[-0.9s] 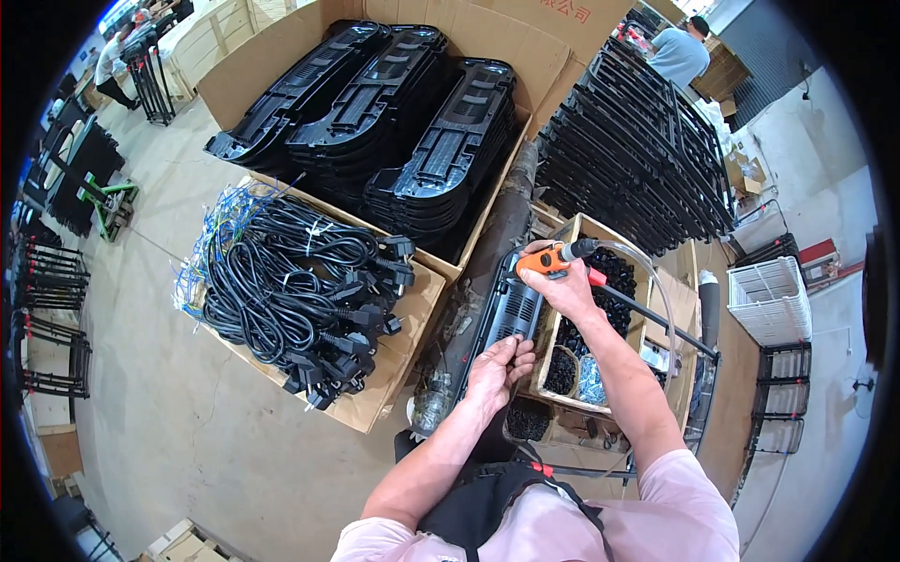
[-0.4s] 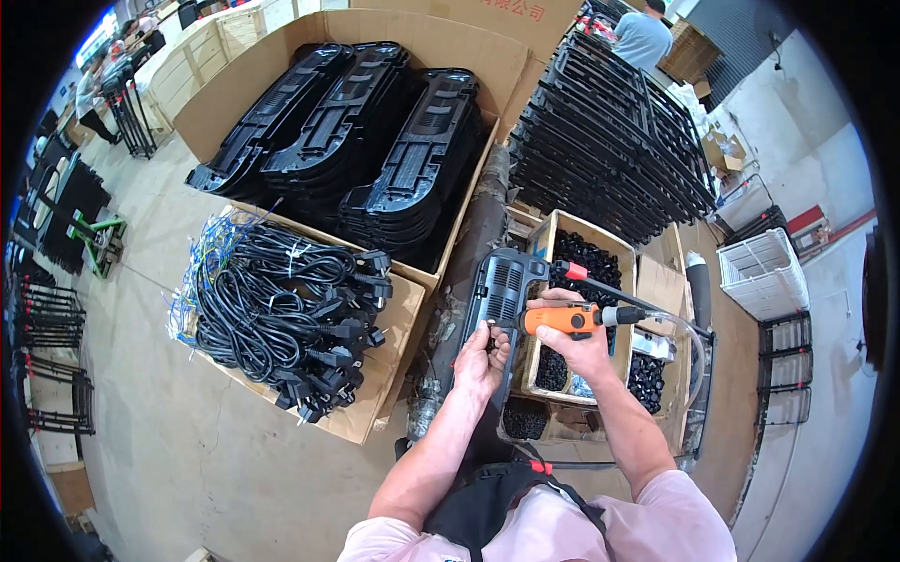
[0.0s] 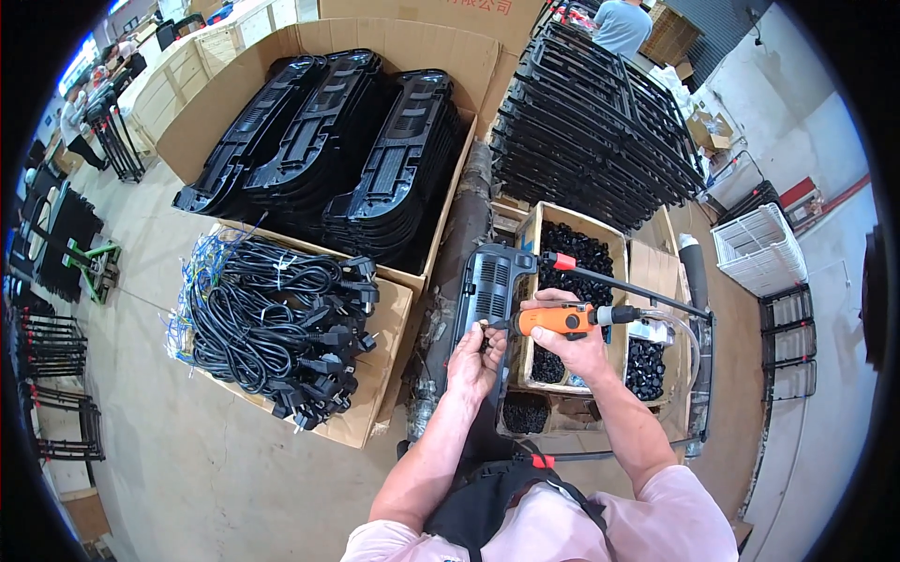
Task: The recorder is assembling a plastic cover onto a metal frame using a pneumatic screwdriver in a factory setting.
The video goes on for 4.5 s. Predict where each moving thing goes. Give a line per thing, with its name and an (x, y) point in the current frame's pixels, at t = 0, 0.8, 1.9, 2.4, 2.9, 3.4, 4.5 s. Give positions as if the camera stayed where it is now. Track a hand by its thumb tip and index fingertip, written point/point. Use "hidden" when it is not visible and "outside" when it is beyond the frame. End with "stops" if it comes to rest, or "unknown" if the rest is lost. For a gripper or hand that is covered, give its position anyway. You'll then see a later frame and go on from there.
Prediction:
orange pneumatic screwdriver: (560, 319) (532, 289) (556, 336) (548, 357) (540, 378) (518, 375) (539, 397)
left hand: (473, 325)/(485, 323) (511, 364)/(522, 366) (477, 377)/(490, 377) (473, 380)/(487, 379) (486, 405)/(498, 399) (487, 413)/(498, 413) (456, 405)/(469, 402)
right hand: (534, 333)/(540, 296) (504, 301)/(511, 270) (529, 353)/(532, 315) unknown

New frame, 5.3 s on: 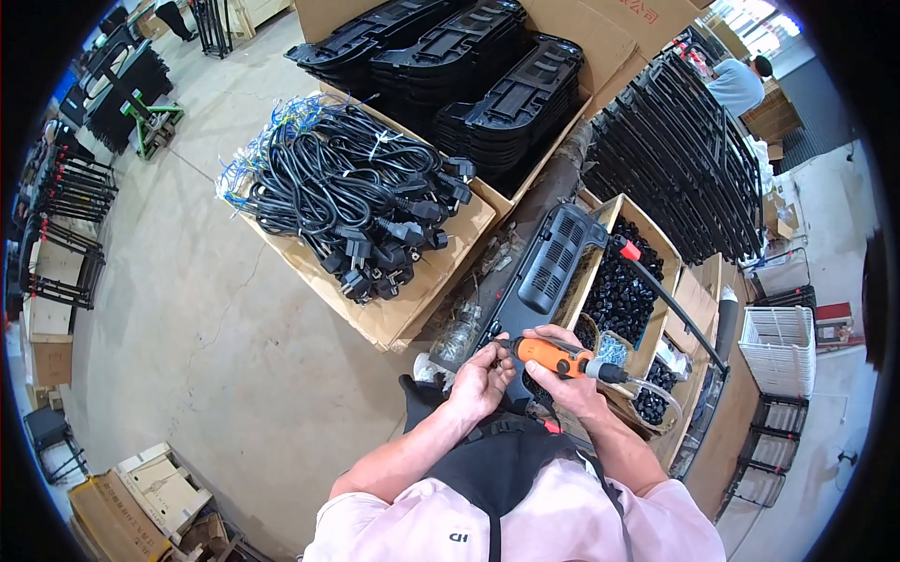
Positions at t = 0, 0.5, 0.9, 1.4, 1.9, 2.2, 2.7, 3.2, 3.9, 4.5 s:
orange pneumatic screwdriver: (557, 358) (533, 362) (633, 399) (614, 514) (575, 465) (570, 411) (579, 411) stops
black metal frame with vented plastic cover: (543, 281) (543, 281) (543, 281) (543, 281) (543, 281) (520, 280) (529, 286) (522, 280) (533, 307) (271, 328)
left hand: (491, 344)/(505, 337) (509, 358)/(524, 353) (534, 352)/(546, 352) (594, 319)/(598, 325) (573, 390)/(560, 388) (547, 409)/(518, 408) (556, 414)/(533, 413) (540, 442)/(523, 437) (520, 428)/(530, 435) (290, 458)/(307, 441)
right hand: (532, 367)/(542, 330) (511, 367)/(514, 339) (608, 407)/(626, 373) (608, 513)/(612, 503) (570, 457)/(564, 453) (562, 402)/(553, 398) (595, 461)/(586, 458) (649, 263)/(648, 268) (717, 306)/(715, 315) outside

